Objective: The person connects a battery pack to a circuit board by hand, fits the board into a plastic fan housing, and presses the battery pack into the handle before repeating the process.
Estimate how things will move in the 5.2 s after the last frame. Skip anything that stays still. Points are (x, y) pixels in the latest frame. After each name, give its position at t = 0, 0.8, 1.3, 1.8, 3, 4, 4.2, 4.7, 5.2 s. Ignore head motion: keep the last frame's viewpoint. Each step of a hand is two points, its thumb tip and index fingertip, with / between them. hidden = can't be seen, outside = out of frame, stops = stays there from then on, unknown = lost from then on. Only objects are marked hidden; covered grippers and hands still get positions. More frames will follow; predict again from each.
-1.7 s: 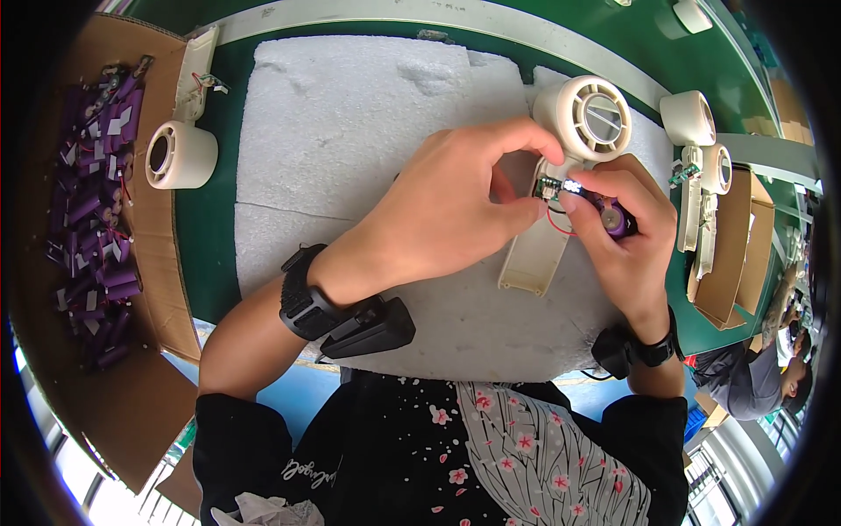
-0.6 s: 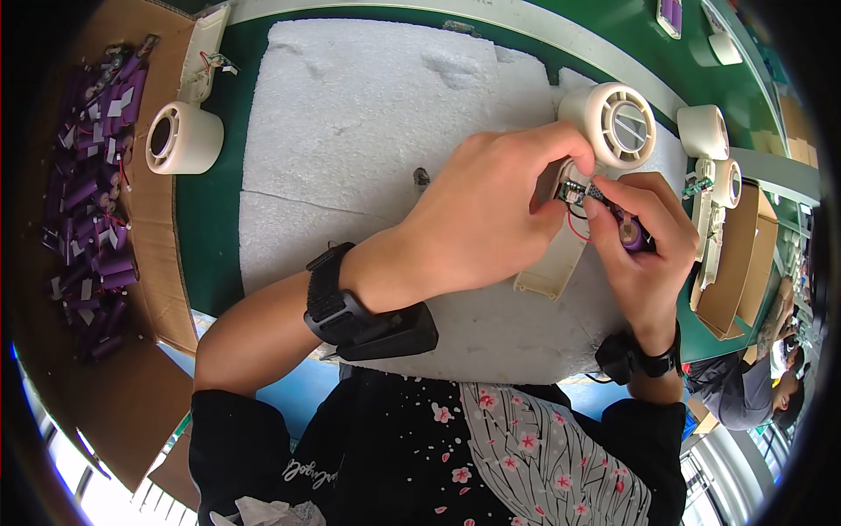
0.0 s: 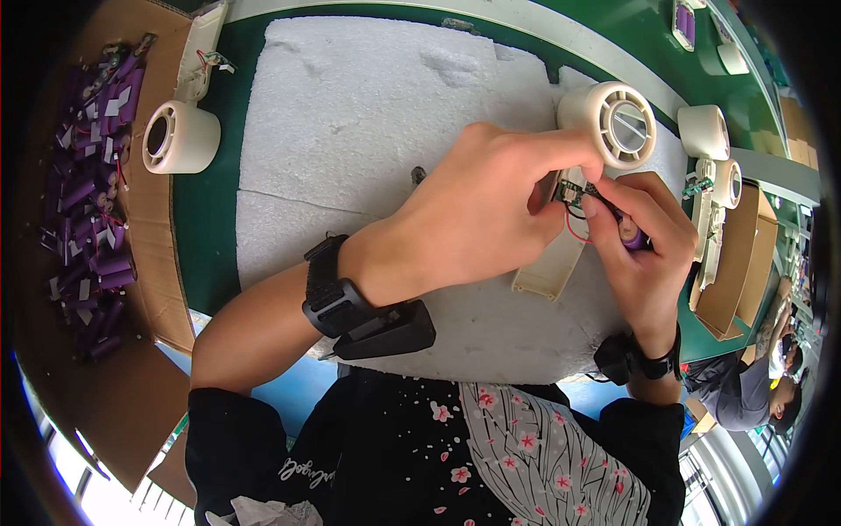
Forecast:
cream fan housing: (576, 178) (559, 140) (543, 130) (546, 129) (551, 124) (551, 129) stops
purple battery pack: (632, 233) (623, 218) (590, 186) (585, 182) (591, 179) (599, 204) (596, 248) (622, 246) (572, 235)
small green circuit board: (576, 193) (559, 159) (548, 144) (550, 143) (552, 142) (551, 145) (551, 149) (554, 162) (567, 165)
left hand: (550, 202)/(590, 176) (529, 170)/(580, 156) (521, 156)/(563, 133) (530, 155)/(567, 136) (530, 153)/(569, 133) (531, 158)/(572, 134) (530, 160)/(571, 139) (534, 170)/(562, 146) (542, 175)/(567, 152)
right hand: (590, 205)/(599, 181) (608, 236)/(606, 172) (623, 199)/(628, 175) (607, 208)/(612, 203) (619, 201)/(627, 189) (590, 222)/(595, 160) (596, 273)/(585, 165) (632, 327)/(596, 177) (565, 299)/(569, 183)

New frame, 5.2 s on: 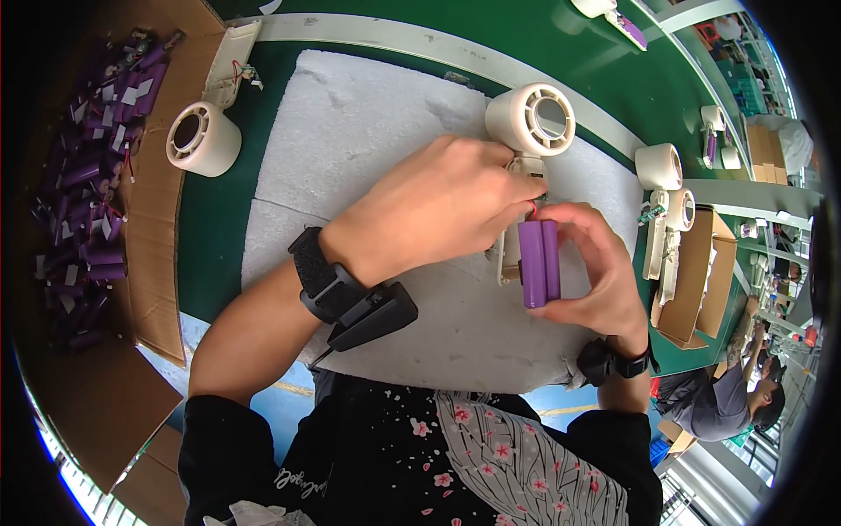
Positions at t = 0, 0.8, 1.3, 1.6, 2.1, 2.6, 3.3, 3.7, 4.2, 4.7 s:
cream fan housing: (524, 174) (529, 177) (528, 178) (531, 177) (513, 176) outside stops
purple battery pack: (539, 262) (526, 251) (524, 248) (525, 244) (506, 246) outside stops
small green circuit board: (536, 199) (527, 198) (521, 198) (523, 197) (508, 197) hidden hidden hidden hidden hidden
cream fan housing with spoked grille: hidden hidden hidden hidden hidden hidden (664, 28) outside outside outside
left hand: (515, 207)/(536, 188) (491, 199)/(539, 185) (514, 229)/(535, 186) (510, 232)/(536, 188) (499, 224)/(532, 184) unknown
right hand: (534, 313)/(538, 213) (524, 293)/(533, 238) (521, 285)/(535, 233) (519, 277)/(539, 200) (506, 281)/(511, 213) outside (641, 25)/(652, 31) outside (612, 10)/(623, 4) outside

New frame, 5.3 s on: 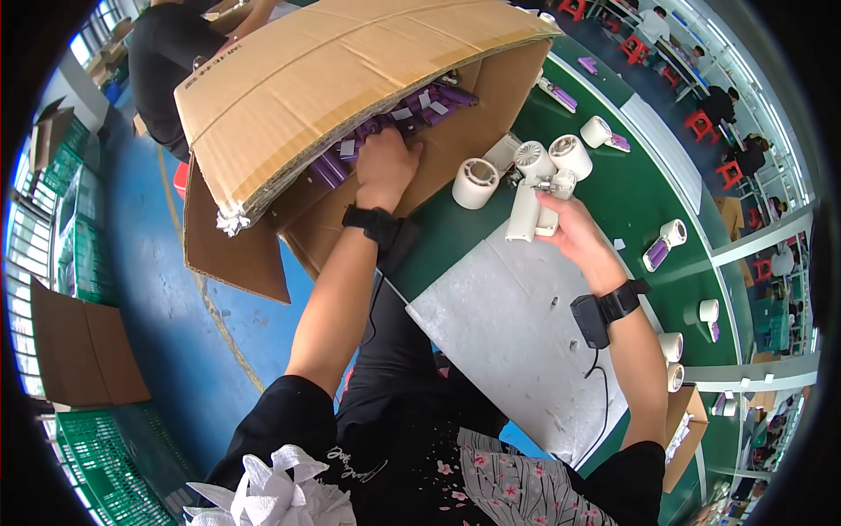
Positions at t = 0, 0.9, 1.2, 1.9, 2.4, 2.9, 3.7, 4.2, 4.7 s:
cream fan housing: (561, 181) (591, 333) (622, 301) (593, 336) stops
purple battery pack: hidden (630, 242) (630, 378) (588, 373) (588, 377) (588, 377) (613, 377) (608, 376) (604, 374)
small green circuit board: (547, 185) (573, 325) (574, 328) (577, 335) (577, 338) (576, 342) (579, 333) stops
left hand: (411, 145)/(398, 136) (624, 217)/(614, 233) (647, 363)/(645, 354) (570, 345)/(586, 339) (565, 342)/(588, 340) (571, 345)/(591, 344) (577, 346)/(586, 341) (589, 349)/(592, 343) (582, 348)/(591, 340)
right hand: (541, 185)/(530, 185) (590, 350)/(597, 337) (596, 356)/(608, 345) (574, 355)/(591, 351) (575, 363)/(587, 353) (576, 361)/(588, 353) (593, 361)/(603, 355) (590, 356)/(600, 345) (587, 354)/(596, 343)

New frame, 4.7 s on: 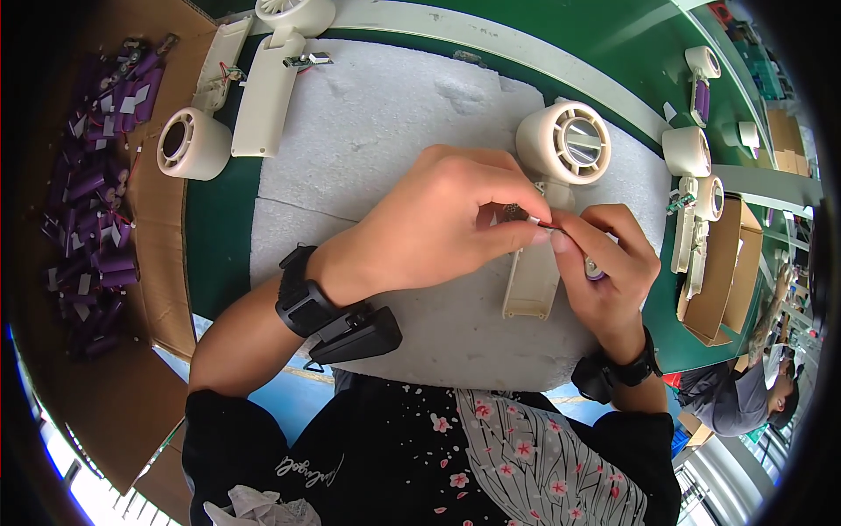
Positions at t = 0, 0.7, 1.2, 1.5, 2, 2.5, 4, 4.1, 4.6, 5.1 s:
purple battery pack: (594, 266) (586, 264) (592, 264) (582, 267) (583, 266) (588, 265) (549, 274) (545, 277) (551, 281) (551, 281)
small green circuit board: (514, 214) (507, 215) (511, 211) (513, 209) (518, 202) (523, 204) (547, 212) (548, 211) (553, 211) (556, 220)
left hand: (533, 242)/(543, 223) (522, 231)/(537, 219) (514, 233)/(536, 221) (509, 238)/(540, 217) (504, 238)/(542, 200) (510, 235)/(538, 193) (507, 227)/(572, 200) (511, 228)/(573, 199) (514, 222)/(556, 196) (514, 227)/(550, 211)
right hand: (553, 235)/(557, 216) (543, 235)/(549, 218) (545, 235)/(556, 218) (545, 239)/(547, 220) (543, 239)/(545, 223) (544, 236)/(551, 220) (548, 239)/(574, 197) (548, 239)/(576, 195) (541, 234)/(572, 202) (540, 235)/(556, 193)

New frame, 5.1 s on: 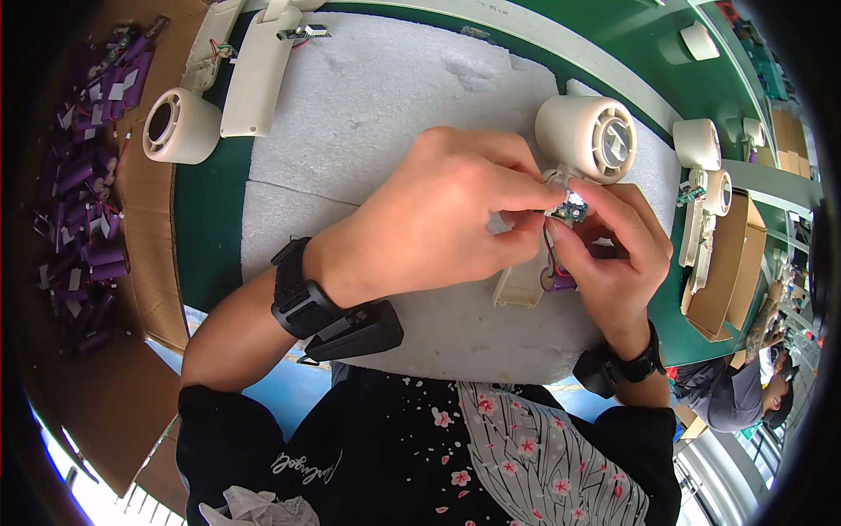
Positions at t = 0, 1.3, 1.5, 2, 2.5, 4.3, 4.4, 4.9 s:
cream fan housing: (555, 191) (549, 195) (548, 195) (551, 194) (550, 194) (544, 161) stops
purple battery pack: (561, 275) (561, 275) (561, 275) (561, 275) (561, 275) (584, 228) stops
small green circuit board: (568, 206) (560, 202) (558, 205) (556, 206) (554, 206) (539, 178) stops
left hand: (523, 213)/(563, 198) (523, 227)/(559, 184) (523, 228)/(562, 185) (525, 222)/(562, 182) (522, 222)/(559, 181) (514, 193)/(551, 172) stops
right hand: (549, 222)/(568, 178) (561, 219)/(574, 195) (562, 221)/(572, 196) (564, 222)/(576, 195) (565, 223)/(574, 193) (596, 254)/(607, 233) (598, 255)/(609, 232) (589, 256)/(596, 241)

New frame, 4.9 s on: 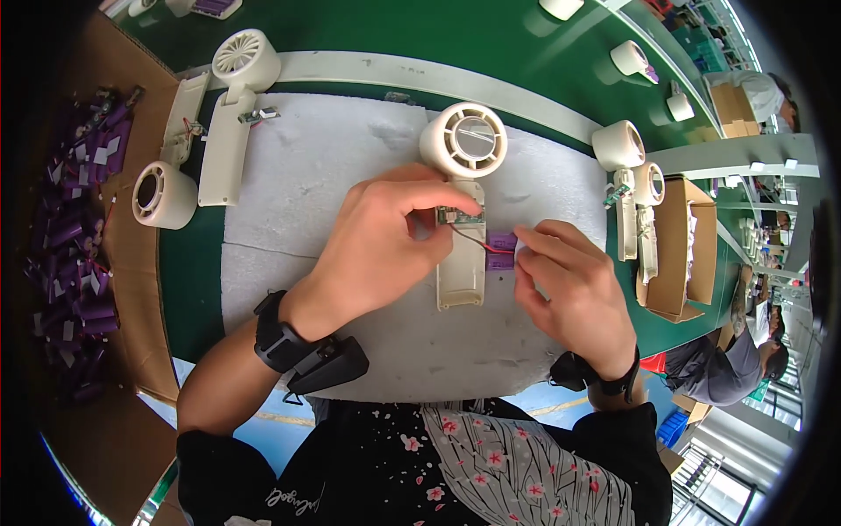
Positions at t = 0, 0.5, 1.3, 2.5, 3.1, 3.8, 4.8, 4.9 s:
purple battery pack: (503, 251) (502, 250) (507, 249) (513, 288) (530, 281) (461, 283) (460, 270) (460, 269)
left hand: (438, 231)/(472, 210) (436, 227)/(469, 207) (438, 226)/(471, 205) (434, 226)/(466, 202) (446, 236)/(469, 209) (439, 230)/(470, 211) (447, 255)/(474, 212) (451, 263)/(478, 212)
right hand: (524, 273)/(526, 258) (527, 269)/(530, 259) (536, 258)/(537, 255) (513, 307)/(487, 237) (556, 347)/(497, 227) (475, 320)/(465, 243) (478, 311)/(477, 276) (476, 308)/(481, 274)

